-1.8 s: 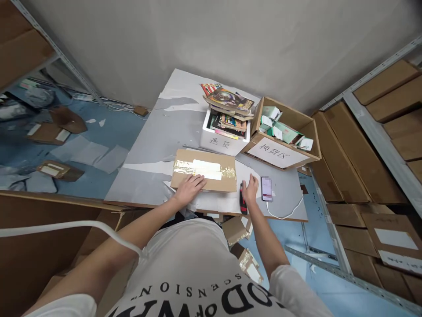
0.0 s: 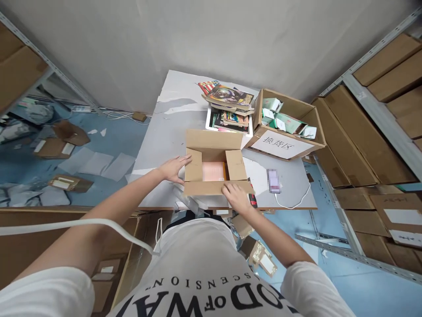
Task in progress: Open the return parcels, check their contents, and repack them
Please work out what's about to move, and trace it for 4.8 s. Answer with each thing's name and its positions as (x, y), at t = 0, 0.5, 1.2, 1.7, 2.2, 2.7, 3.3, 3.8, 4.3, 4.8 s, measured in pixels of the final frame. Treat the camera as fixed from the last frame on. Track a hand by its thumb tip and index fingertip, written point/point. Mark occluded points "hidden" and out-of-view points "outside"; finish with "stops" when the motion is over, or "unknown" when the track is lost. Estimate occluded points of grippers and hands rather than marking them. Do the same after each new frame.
taped cardboard parcel with white label: (214, 167) (214, 170) (213, 170) (214, 168) (215, 166) (215, 171) (217, 189) stops
orange paperback book: (214, 171) (214, 171) (214, 171) (214, 171) (202, 157) (195, 145) (258, 160) hidden hidden hidden
white foam wrapping sheet: (212, 171) (212, 171) (212, 171) (212, 171) (202, 159) (199, 156) hidden (235, 182) (246, 182) (246, 182)
left hand: (184, 183)/(192, 160) (210, 178)/(210, 178) (202, 194)/(187, 164) unknown
right hand: (226, 193)/(220, 188) (225, 181)/(220, 182) (230, 190)/(244, 165) unknown

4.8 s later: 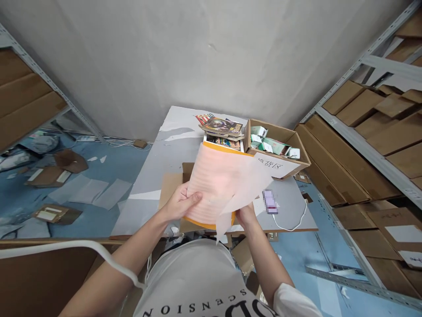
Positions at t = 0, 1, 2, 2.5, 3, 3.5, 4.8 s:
orange paperback book: (218, 187) (238, 181) (224, 168) (224, 173) (232, 179) (222, 175) (226, 182)
white foam wrapping sheet: (226, 188) (199, 183) (188, 183) stops
left hand: (201, 194)/(207, 185) (199, 183)/(189, 165) (203, 192)/(199, 188) (199, 195)/(197, 189) (208, 198)/(210, 192) (214, 206)/(218, 197) (206, 205)/(209, 201)
right hand: (232, 198)/(231, 190) (254, 187)/(251, 180) (250, 169)/(250, 159) (248, 165)/(247, 155) (249, 158)/(252, 143) (235, 145)/(243, 155) (248, 157)/(244, 154)

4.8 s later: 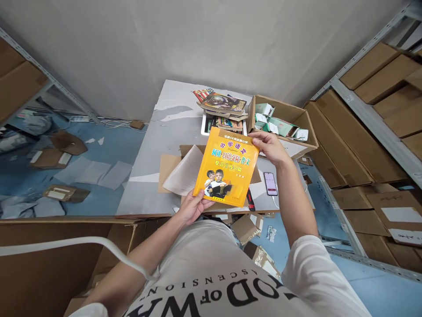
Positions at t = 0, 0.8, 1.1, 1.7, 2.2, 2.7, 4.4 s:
orange paperback book: (227, 167) (226, 161) (230, 174) (221, 159) (227, 164) (214, 169) (228, 98)
white foam wrapping sheet: (184, 173) (184, 173) (184, 173) (184, 173) (184, 173) (184, 173) (140, 183)
left hand: (205, 190)/(208, 186) (197, 186)/(198, 179) (207, 192)/(211, 187) (202, 189)/(202, 188) (200, 187)/(198, 182) (203, 189)/(204, 186) (137, 195)/(133, 199)
right hand: (252, 140)/(248, 136) (249, 147)/(243, 137) (239, 141)/(235, 131) (226, 129)/(228, 131) (244, 133)/(238, 127) (236, 132)/(236, 131) (248, 103)/(246, 105)

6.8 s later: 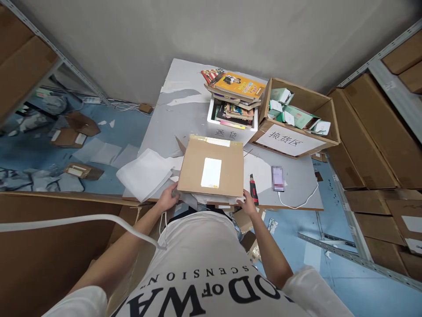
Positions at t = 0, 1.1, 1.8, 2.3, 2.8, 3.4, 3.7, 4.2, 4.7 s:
taped cardboard parcel with white label: (211, 169) (215, 155) (215, 151) (214, 152) (214, 152) (214, 150) (216, 150) (214, 152) (212, 153)
red and black utility knife: (254, 190) (254, 190) (255, 184) (207, 139) (203, 140) (259, 148) (264, 177) (262, 192) (262, 192)
right hand: (238, 198)/(240, 189) (243, 155)/(244, 161) (254, 189)/(258, 184) (214, 147)/(204, 140) (209, 147)/(200, 142) (266, 152)/(259, 148) (266, 188)/(265, 179) (256, 176)/(256, 170) (251, 175)/(243, 172)

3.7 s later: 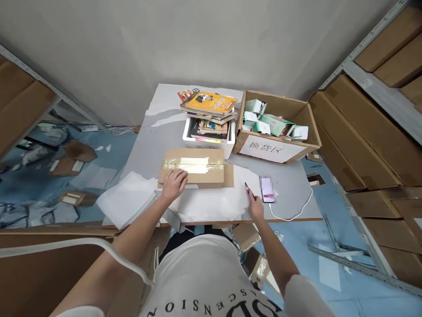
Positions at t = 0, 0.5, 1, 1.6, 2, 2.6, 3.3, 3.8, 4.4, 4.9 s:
taped cardboard parcel with white label: (195, 167) (193, 169) (193, 170) (298, 316) (262, 305) (231, 247) (231, 247) (231, 247) hidden hidden
red and black utility knife: (249, 190) (249, 206) (249, 206) (249, 206) (249, 206) (249, 206) (249, 206) (249, 206) (249, 206) hidden
white foam wrapping sheet: (127, 199) (127, 199) (127, 199) (127, 199) (127, 199) (127, 199) (136, 209) (228, 277) hidden hidden
left hand: (186, 180)/(189, 175) (150, 178)/(153, 179) (160, 184)/(161, 179) outside/(205, 285) (211, 316)/(221, 297) (169, 252)/(174, 241) (146, 229)/(151, 225) (200, 283)/(211, 268) (160, 231)/(163, 223) (84, 301)/(88, 292)
right hand: (251, 202)/(250, 192) (237, 190)/(239, 184) (226, 192)/(222, 188) outside outside (220, 288)/(235, 276) (201, 263)/(210, 249) (244, 287)/(246, 287) (202, 236)/(203, 229) (94, 253)/(93, 249)

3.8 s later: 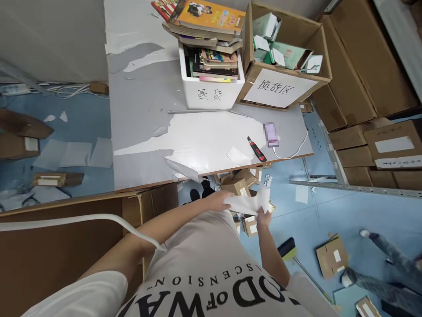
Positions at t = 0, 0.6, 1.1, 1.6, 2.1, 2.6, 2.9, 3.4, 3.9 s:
left hand: (230, 208)/(235, 198) (182, 179)/(181, 173) (130, 241)/(129, 236) (133, 289)/(135, 284) (152, 266)/(154, 265) unknown
right hand: (259, 207)/(259, 207) (221, 179)/(219, 175) (124, 204)/(120, 203) (139, 223)/(140, 219) (146, 215)/(148, 211) (157, 207)/(159, 205) (159, 208)/(161, 207) (153, 216)/(155, 215) (147, 221)/(149, 218)

